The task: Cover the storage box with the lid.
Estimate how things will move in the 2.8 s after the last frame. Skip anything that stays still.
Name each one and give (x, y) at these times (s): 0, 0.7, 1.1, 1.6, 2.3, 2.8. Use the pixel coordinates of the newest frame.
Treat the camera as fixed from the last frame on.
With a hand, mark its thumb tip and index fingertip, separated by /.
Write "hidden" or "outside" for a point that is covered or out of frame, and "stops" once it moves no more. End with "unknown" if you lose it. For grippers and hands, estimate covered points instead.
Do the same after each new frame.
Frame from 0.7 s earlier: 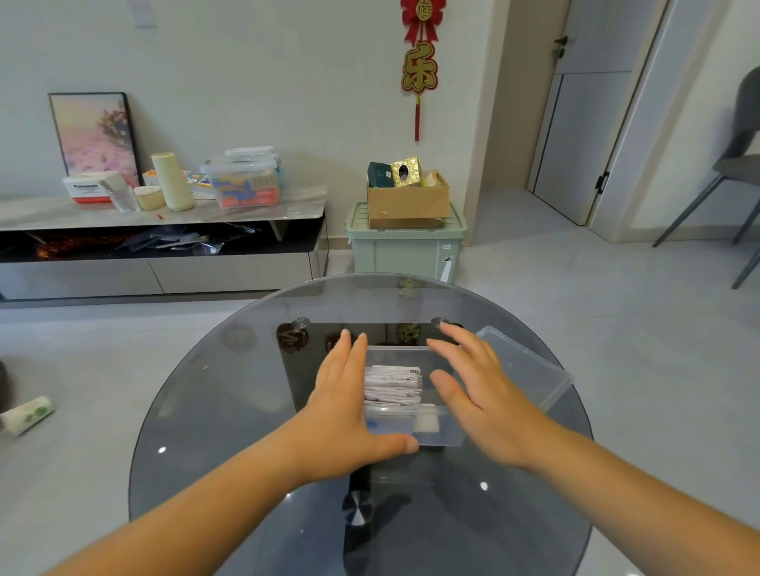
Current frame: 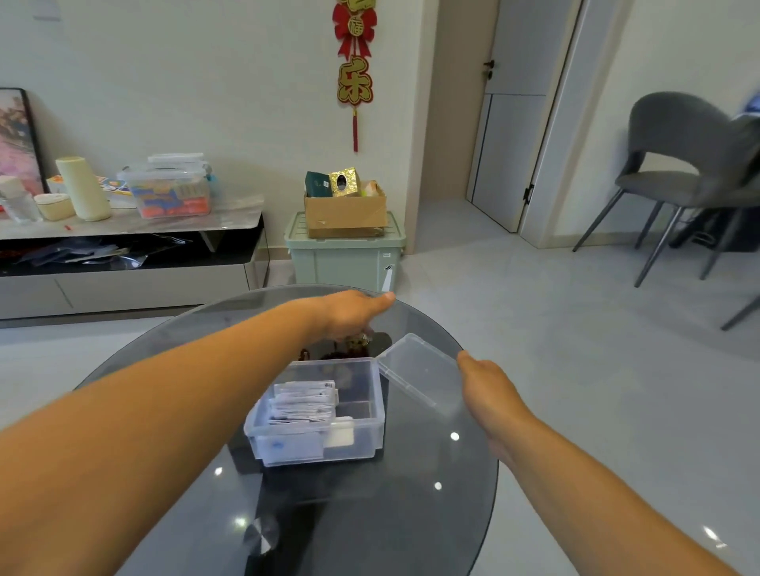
clear plastic lid: (424, 372) (378, 315) (313, 382) (312, 393) (314, 397) (317, 399)
left hand: (396, 291)/(378, 313) (341, 305)/(334, 316) (268, 387)/(269, 383) (261, 396)/(266, 381) (262, 413)/(262, 394) (264, 407)/(250, 401)
right hand: (461, 355)/(450, 379) (415, 303)/(395, 307) (355, 369)/(339, 362) (350, 392)/(343, 369) (343, 420)/(338, 382) (345, 427)/(339, 387)

